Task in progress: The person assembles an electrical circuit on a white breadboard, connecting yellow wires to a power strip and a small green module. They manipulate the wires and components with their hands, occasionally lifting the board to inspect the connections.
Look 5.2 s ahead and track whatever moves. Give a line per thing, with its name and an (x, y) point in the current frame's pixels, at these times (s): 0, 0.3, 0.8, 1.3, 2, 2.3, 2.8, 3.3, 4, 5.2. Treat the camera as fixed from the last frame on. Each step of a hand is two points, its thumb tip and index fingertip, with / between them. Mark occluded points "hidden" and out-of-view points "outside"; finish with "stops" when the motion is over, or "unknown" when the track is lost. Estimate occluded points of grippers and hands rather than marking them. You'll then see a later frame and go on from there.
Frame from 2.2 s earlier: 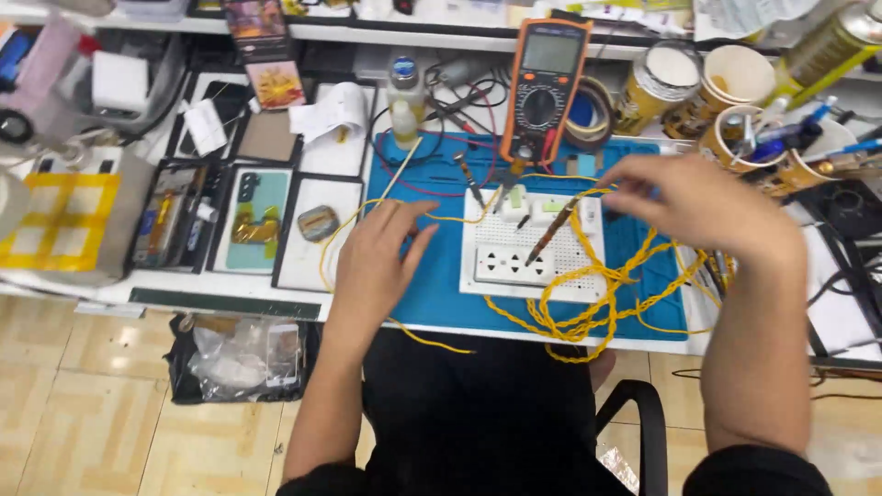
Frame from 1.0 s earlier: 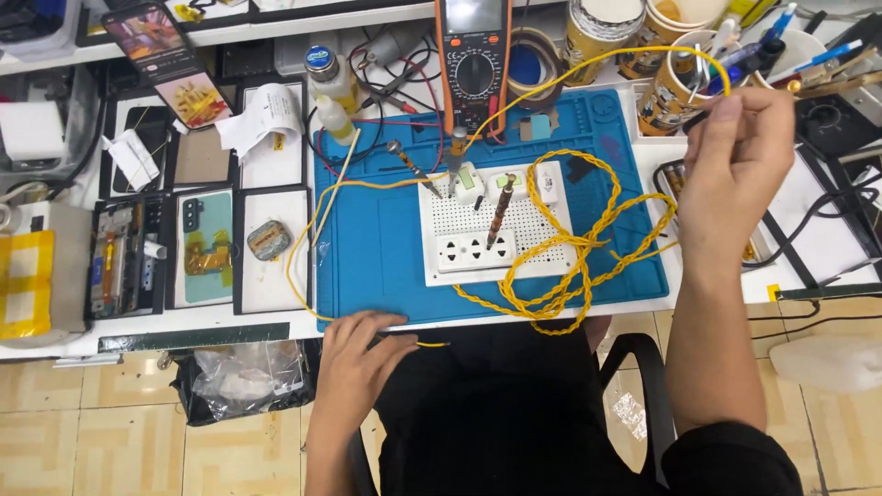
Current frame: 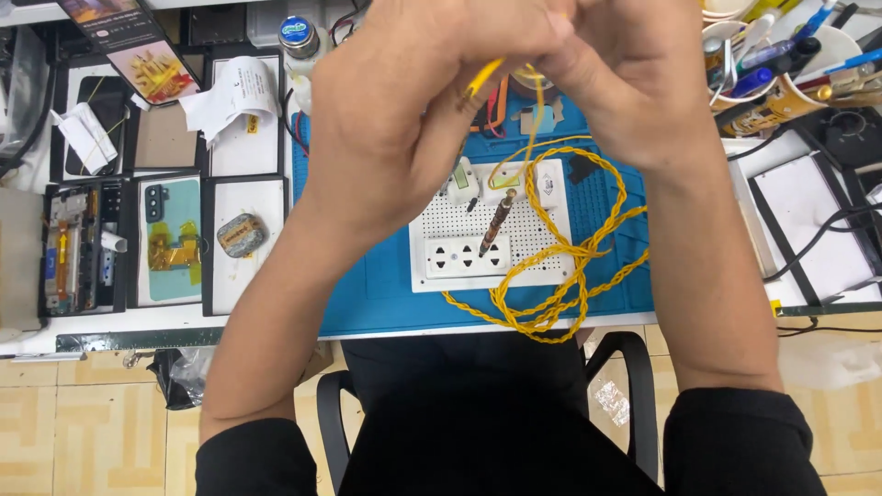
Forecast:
single yellow wire: (535, 117) (649, 159) (649, 165) (629, 153) (650, 165) (629, 157) (619, 157) (613, 149) stops
brown patterned screwdriver: (496, 225) (496, 225) (496, 225) (488, 272) (529, 133) (480, 170) (479, 218) (464, 219) (448, 219) (464, 224)
pair of silver screwdrivers with yellow tape: (440, 156) (440, 156) (447, 178) (429, 223) (400, 161) (316, 105) (388, 144) (470, 154) (734, 175) (708, 210)
left hand: (491, 48)/(541, 40) (462, 141)/(461, 69) (462, 181)/(464, 127) (431, 201)/(451, 186) (445, 167)/(425, 155) (363, 101)/(368, 108) (426, 154)/(402, 103) (475, 217)/(434, 77) (423, 225)/(432, 216) (482, 246)/(468, 218)
right hand: (549, 37)/(544, 42) (678, 28)/(666, 31) (506, 135)/(482, 118) (493, 255)/(476, 236) (497, 174)/(500, 145) (478, 199)/(489, 178) (495, 135)/(485, 73) (501, 157)/(487, 146) (717, 184)/(748, 200) (515, 270)/(505, 246)

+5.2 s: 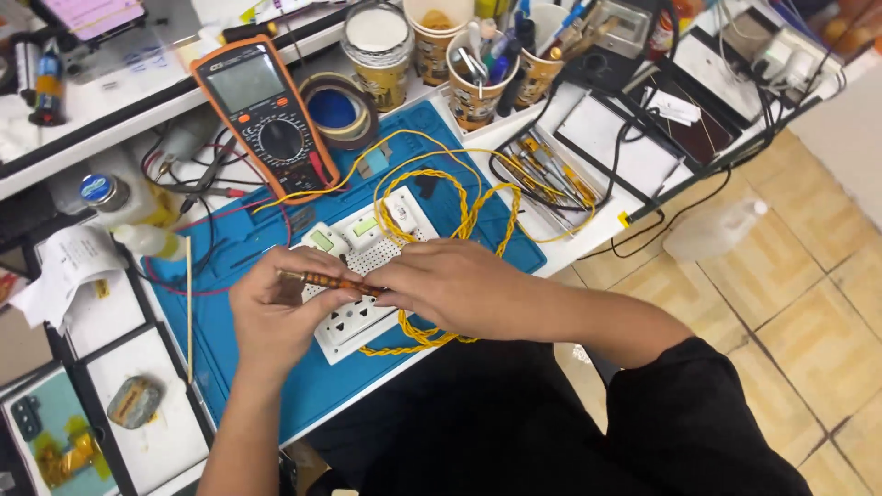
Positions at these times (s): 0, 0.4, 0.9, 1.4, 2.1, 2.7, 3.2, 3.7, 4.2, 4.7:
white perforated board with socket and switches: (369, 269) (374, 269) (359, 272) (328, 276) (364, 272) (371, 269) (372, 271) (372, 271) (370, 264) (353, 261)
single yellow wire: (455, 150) (455, 150) (455, 150) (455, 150) (455, 150) (455, 150) (455, 150) (401, 129) (451, 149) (453, 149)
brown patterned screwdriver: (331, 281) (578, 175) (537, 165) (537, 165) hidden hidden hidden hidden hidden hidden
left hand: (357, 292)/(331, 275) (363, 275)/(354, 241) (343, 260)/(337, 243) (296, 235)/(269, 212) (310, 272)/(276, 243) (315, 281)/(277, 251) (317, 281)/(276, 252) (330, 281)/(282, 253) (342, 282)/(279, 237) (318, 273)/(282, 209)
right hand: (389, 299)/(371, 283) (582, 176)/(582, 175) (426, 229)/(403, 206) (354, 181)/(327, 153) (401, 103)/(399, 96) (403, 104)/(400, 100) (345, 193)/(336, 169) (278, 189)/(274, 198) (306, 221)/(293, 220) (327, 229)/(326, 224)

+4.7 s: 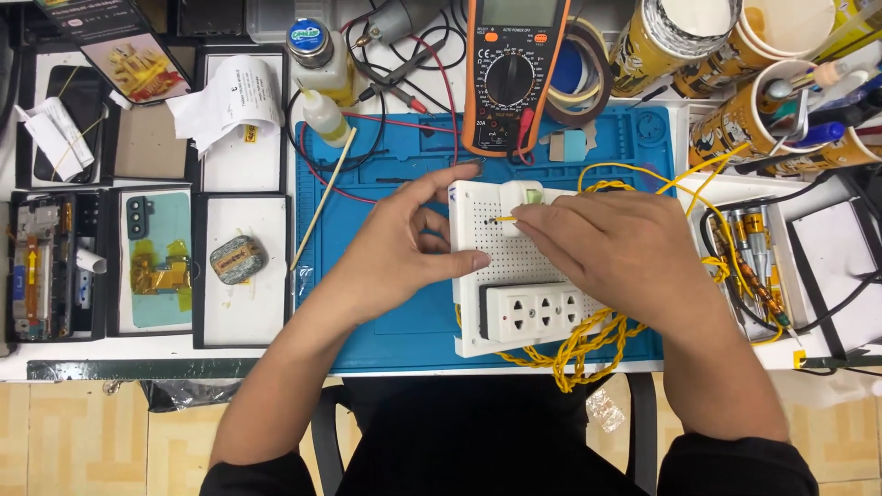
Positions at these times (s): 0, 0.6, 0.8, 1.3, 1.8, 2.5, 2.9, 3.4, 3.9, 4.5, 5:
white perforated board with socket and switches: (521, 265) (521, 267) (522, 267) (524, 268) (526, 267) (527, 268) (539, 287) (645, 285) (694, 266) (730, 276) (680, 298)
single yellow wire: (668, 186) (651, 195) (649, 191) (665, 195) (672, 194) (670, 184) (662, 172) (480, 223) (422, 148) (564, 353) (502, 305)
left hand: (485, 261)/(478, 167) (485, 264)/(478, 169) (484, 263)/(477, 168) (485, 263)/(479, 167) (485, 263)/(480, 167) (470, 241)/(499, 223) (473, 237)/(493, 242) (377, 226)/(400, 204) (170, 149)/(195, 144) (505, 196)/(536, 125) (601, 239)/(604, 212)
right hand: (522, 221)/(526, 217) (522, 222)/(527, 214) (516, 227)/(517, 217) (526, 221)/(534, 221) (526, 217)/(535, 217) (517, 223)/(541, 211) (481, 283)/(468, 188) (632, 218)/(617, 175) (724, 186)/(705, 153) (726, 189)/(703, 148) (649, 213)/(608, 160)

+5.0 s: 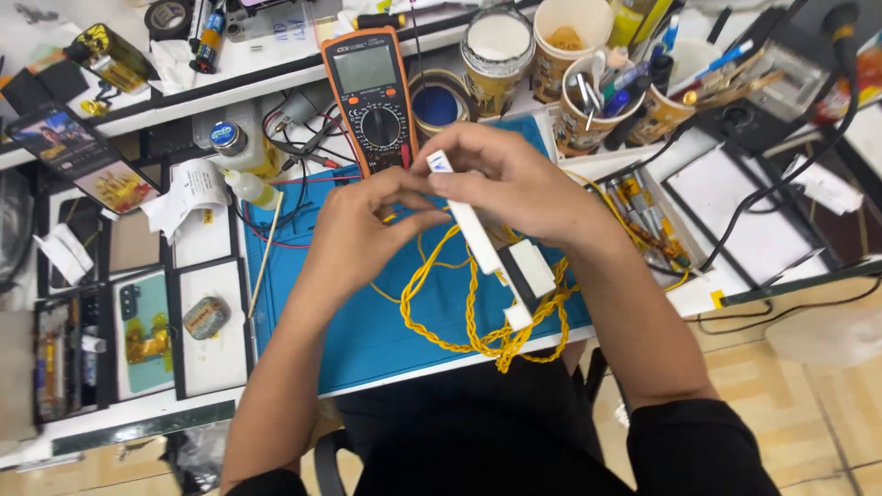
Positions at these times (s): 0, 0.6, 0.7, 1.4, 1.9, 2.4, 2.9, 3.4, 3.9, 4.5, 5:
white perforated board with socket and switches: (493, 245) (488, 250) (498, 240) (550, 212) (537, 213) (532, 212) (528, 212) (523, 214) (515, 228) (504, 246) (462, 280)
single yellow wire: (389, 292) (386, 225) (399, 225) (504, 176) (504, 176) (506, 178) (507, 177) (382, 231) (423, 257) (416, 283) (466, 271)
left hand: (444, 219)/(439, 198) (363, 241)/(380, 177) (357, 235)/(387, 173) (484, 173)/(493, 164) (489, 177)/(492, 172) (492, 178)/(495, 177) (495, 178)/(496, 175) (489, 172)/(501, 169) (474, 177)/(464, 131) (453, 230)/(454, 187) (414, 252)/(409, 232)
right hand: (439, 185)/(413, 157) (429, 194)/(411, 172) (442, 177)/(418, 162) (523, 130)/(491, 114) (512, 138)/(485, 119) (505, 140)/(478, 119) (501, 136)/(474, 116) (486, 137)/(462, 113) (489, 129)/(485, 160) (496, 187)/(469, 166) unknown

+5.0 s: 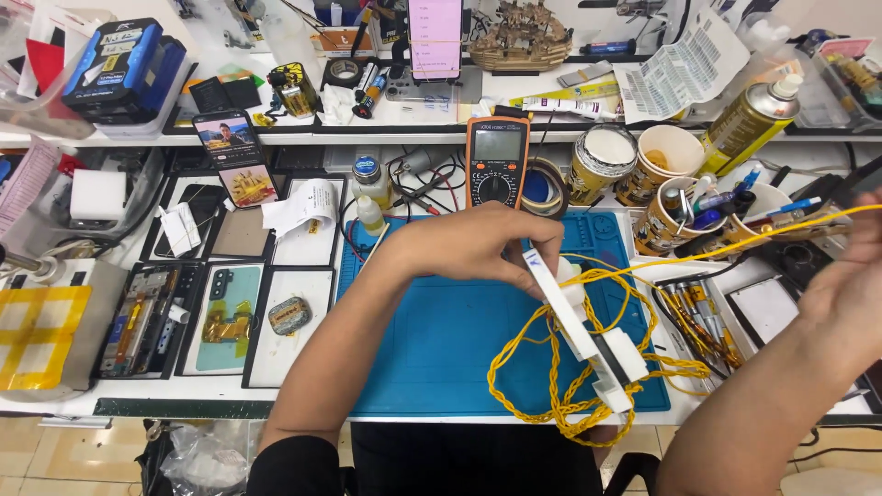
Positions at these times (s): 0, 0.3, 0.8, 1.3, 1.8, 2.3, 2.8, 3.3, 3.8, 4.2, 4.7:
white perforated board with socket and switches: (582, 328) (549, 334) (520, 318) (507, 308) (509, 306) (503, 307) (503, 309) (512, 295) (492, 318) (493, 327) (509, 329)
single yellow wire: (554, 328) (591, 327) (664, 325) (583, 328) (589, 336) (572, 315) (556, 272) (573, 267) (585, 299) (598, 284) (598, 292)
left hand: (540, 295)/(542, 276) (512, 302)/(521, 275) (476, 292)/(500, 252) (452, 294)/(480, 257) (453, 290)/(477, 256) (449, 290)/(481, 252) (446, 290)/(482, 250) (479, 274)/(471, 212) (485, 385)/(445, 322) (544, 388)/(495, 333) (514, 387)/(482, 327)

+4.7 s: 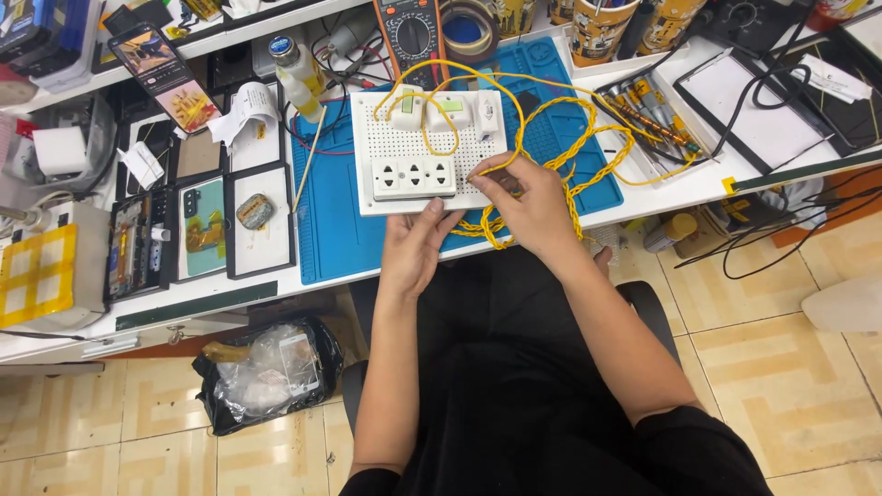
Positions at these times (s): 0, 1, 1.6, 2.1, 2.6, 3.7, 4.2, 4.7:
white perforated board with socket and switches: (430, 152) (428, 159) (420, 156) (418, 160) (392, 154) (377, 182) (385, 180) (390, 173)
single yellow wire: (499, 85) (482, 101) (421, 112) (401, 135) (371, 165) (447, 283) (500, 248) (486, 261)
left hand: (441, 199)/(412, 164) (442, 208)/(415, 170) (403, 214)/(395, 176) (391, 218)/(388, 183) (376, 217)/(375, 179) (376, 197)/(382, 178) (375, 209)/(375, 176) (386, 224)/(384, 184)
right hand: (479, 178)/(476, 174) (483, 179)/(481, 173) (567, 180)/(564, 164) (446, 212)/(438, 194) (555, 207)/(554, 208) (493, 325)/(472, 314) (547, 274)/(535, 226) (548, 214)/(534, 226)

